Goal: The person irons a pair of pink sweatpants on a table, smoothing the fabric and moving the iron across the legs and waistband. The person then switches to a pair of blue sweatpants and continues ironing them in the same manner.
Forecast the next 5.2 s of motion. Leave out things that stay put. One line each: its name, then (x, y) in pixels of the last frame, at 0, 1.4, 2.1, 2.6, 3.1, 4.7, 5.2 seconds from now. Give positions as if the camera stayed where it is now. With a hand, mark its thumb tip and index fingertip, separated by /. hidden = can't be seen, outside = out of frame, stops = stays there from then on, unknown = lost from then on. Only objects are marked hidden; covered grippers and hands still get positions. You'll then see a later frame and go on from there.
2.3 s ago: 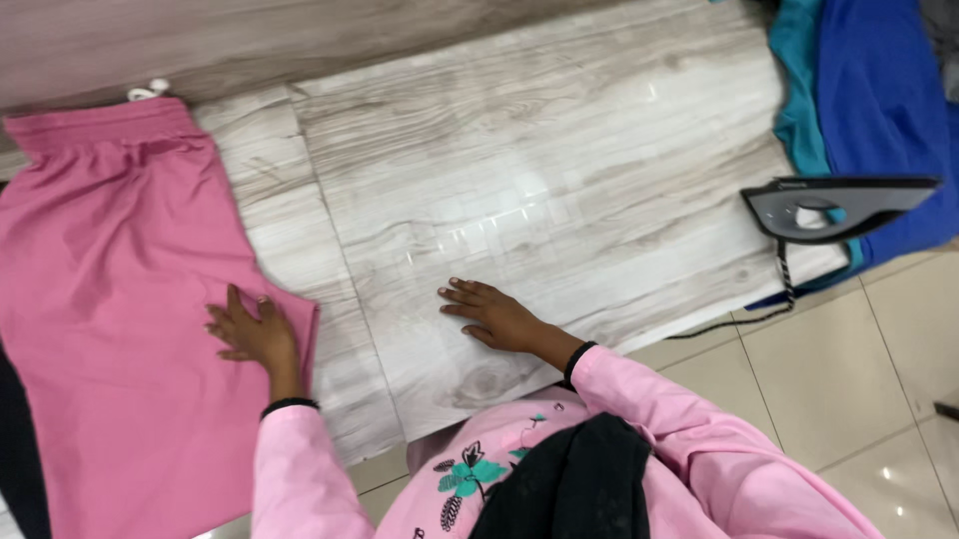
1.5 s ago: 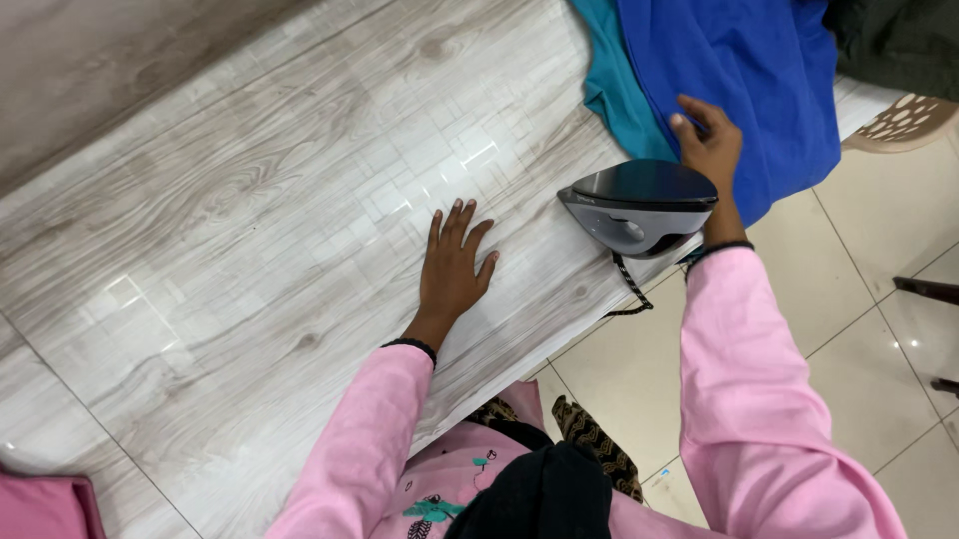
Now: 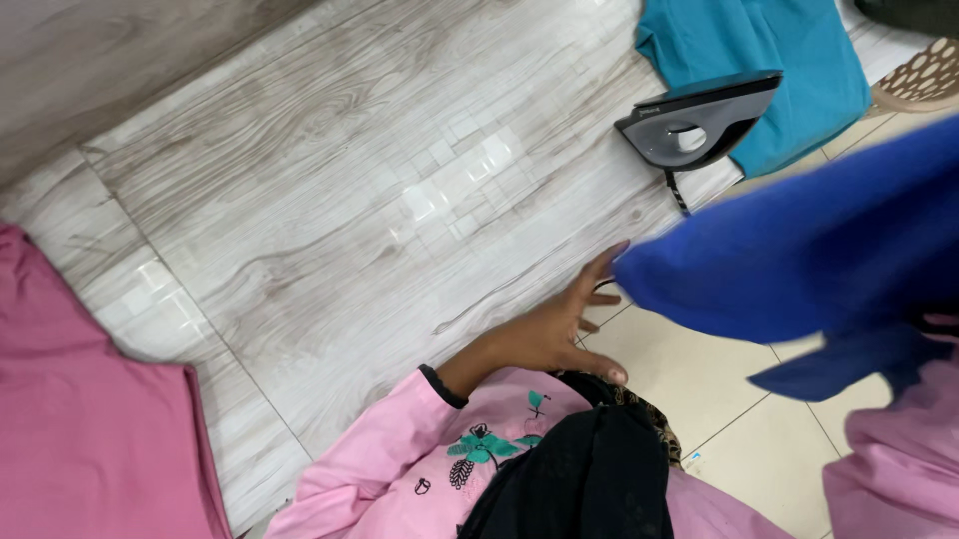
blue drawstring pants: hidden (221, 290) (312, 255) (272, 277) (295, 266) (129, 344) (222, 297)
left hand: (614, 354)/(611, 245) outside/(39, 327) (269, 374)/(195, 359) (315, 373)/(285, 338) (217, 390)/(234, 374) outside (139, 403)/(87, 389)

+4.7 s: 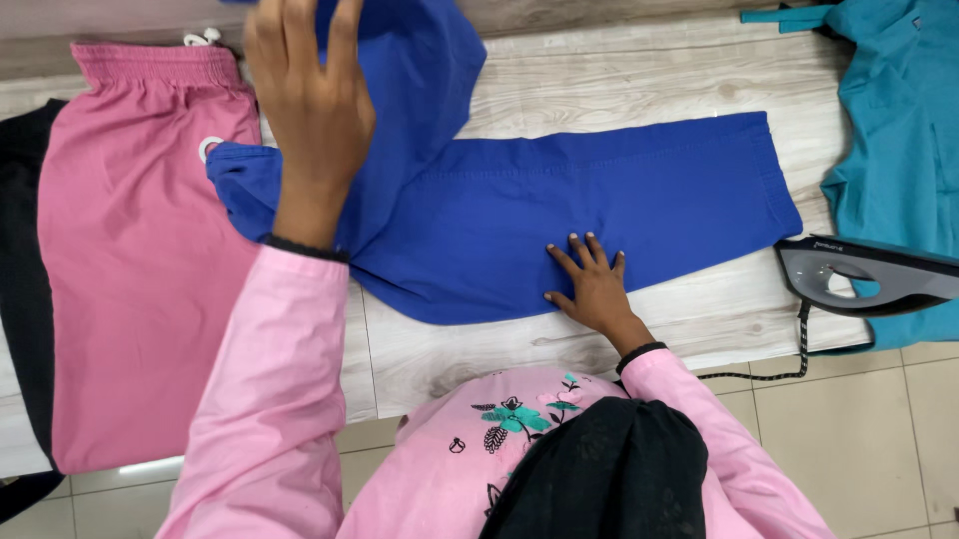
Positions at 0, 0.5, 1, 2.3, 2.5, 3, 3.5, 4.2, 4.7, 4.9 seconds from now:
blue drawstring pants: (457, 210) (448, 215) hidden (457, 207) (461, 192) (470, 184) stops
grey and black clothes iron: (866, 275) (866, 275) (866, 275) (866, 275) (866, 275) (866, 275) (866, 275) (866, 275) (892, 277) (893, 253)
left hand: (340, 57)/(344, 15) (337, 266)/(316, 232) unknown
right hand: (547, 297)/(551, 247) (543, 289)/(550, 251) (549, 288)/(553, 251) (612, 190)/(627, 151) (657, 159)/(678, 110) (679, 140)/(703, 107) (670, 196)/(707, 163) (707, 295)/(730, 280) (843, 280)/(886, 273) (860, 257)/(888, 259)

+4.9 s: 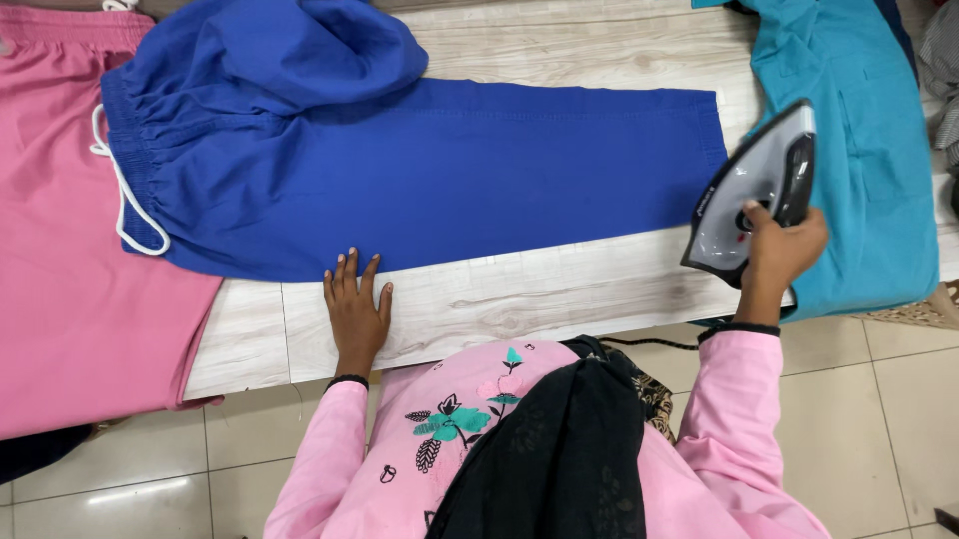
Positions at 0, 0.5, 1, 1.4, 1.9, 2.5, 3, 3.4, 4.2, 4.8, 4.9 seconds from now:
grey and black clothes iron: (754, 195) (505, 218) (597, 142) (525, 162) (681, 152) (686, 156) (686, 210) (614, 209) (409, 110) (390, 98) (394, 110)
left hand: (388, 284)/(375, 257) (414, 239)/(397, 220) (442, 227)/(428, 193) (441, 231)/(428, 197) (438, 231)/(426, 200) (436, 230)/(428, 201) (433, 233)/(424, 202) (428, 238)/(420, 207) (424, 239)/(414, 210) (420, 234)/(409, 224) (416, 231)/(406, 226)
right hand: (744, 207)/(769, 208) (491, 206)/(501, 172) (593, 114)/(613, 87) (506, 148)/(515, 112) (675, 130)/(697, 105) (687, 134)/(713, 109) (696, 185)/(724, 167) (614, 197)/(630, 166) (396, 111)/(382, 77) (378, 100)/(367, 61) (383, 115)/(369, 78)

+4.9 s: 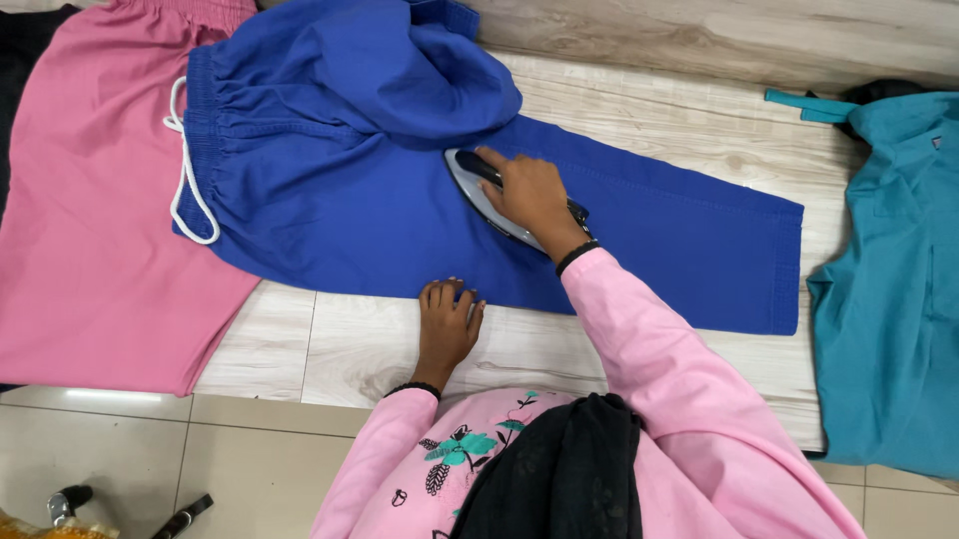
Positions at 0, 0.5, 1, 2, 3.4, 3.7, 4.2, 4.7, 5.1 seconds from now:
grey and black clothes iron: (505, 198) (570, 289) (528, 296) (682, 283) (608, 232) (574, 265) (680, 245) (727, 311) (762, 315)
left hand: (481, 302)/(473, 293) (412, 305)/(404, 322) (382, 310)/(377, 330) (400, 294)/(392, 302) (437, 267)/(419, 235) (469, 262)/(448, 228) (498, 281)/(491, 241) stops
right hand: (482, 186)/(478, 148) (555, 283)/(551, 245) (510, 292)/(505, 254) (685, 252)/(711, 232) (604, 206)/(620, 174) (561, 252)/(568, 215) (689, 219)/(715, 194) (740, 288)/(769, 269) (776, 288)/(806, 277)

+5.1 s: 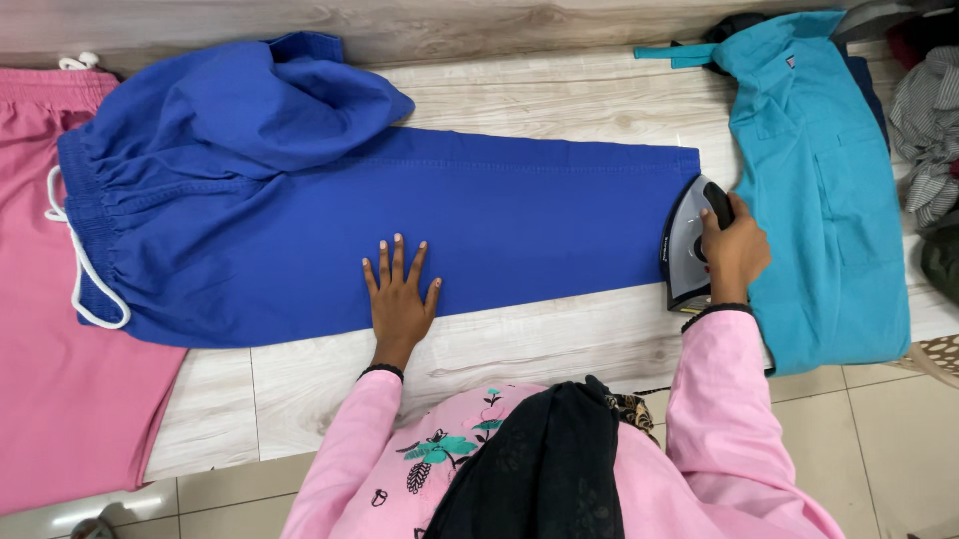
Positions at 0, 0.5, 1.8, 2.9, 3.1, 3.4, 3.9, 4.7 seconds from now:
grey and black clothes iron: (700, 243) (688, 185) (512, 253) (404, 257) (400, 312) (388, 310) (385, 303) (349, 286)
left hand: (438, 279)/(423, 243) (441, 279)/(425, 244) (407, 285)/(390, 260) (312, 326)/(277, 315) (286, 335)/(246, 335) (288, 334)/(261, 327) (296, 335)/(269, 325) (101, 284)/(45, 292)
right hand: (703, 214)/(729, 196) (693, 152)/(719, 127) (492, 248)/(490, 215) (381, 259)/(400, 229) (380, 310)/(395, 279) (370, 311)/(391, 283) (367, 306)/(390, 281) (333, 278)/(372, 266)

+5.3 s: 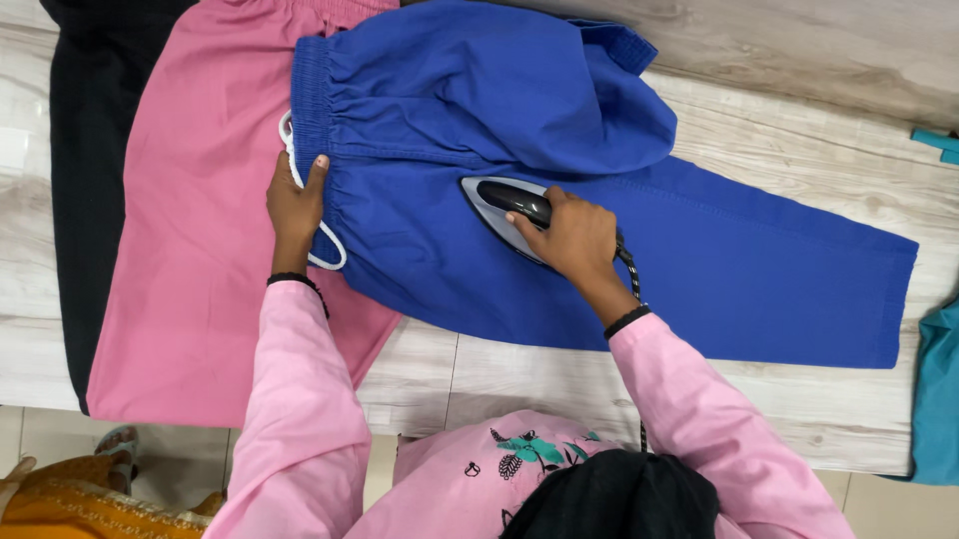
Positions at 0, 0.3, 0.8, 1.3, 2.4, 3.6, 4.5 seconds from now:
blue drawstring pants: (554, 172) (560, 183) (552, 162) (551, 175) (553, 198) (565, 194) (565, 194)
grey and black clothes iron: (521, 217) (456, 213) (552, 212) (506, 220) (536, 315) (697, 259) (781, 234)
left hand: (324, 157)/(314, 158) (319, 158)/(318, 150) (322, 161)/(321, 161) (338, 170)/(326, 160) (356, 246)/(298, 191) (548, 259)/(550, 225) (562, 263)/(567, 229)
right hand: (509, 219)/(549, 211) (443, 219)/(482, 197) (541, 205)/(579, 194) (503, 216)/(539, 198) (532, 320)/(562, 301) (713, 242)/(730, 213) (793, 215)/(817, 187)

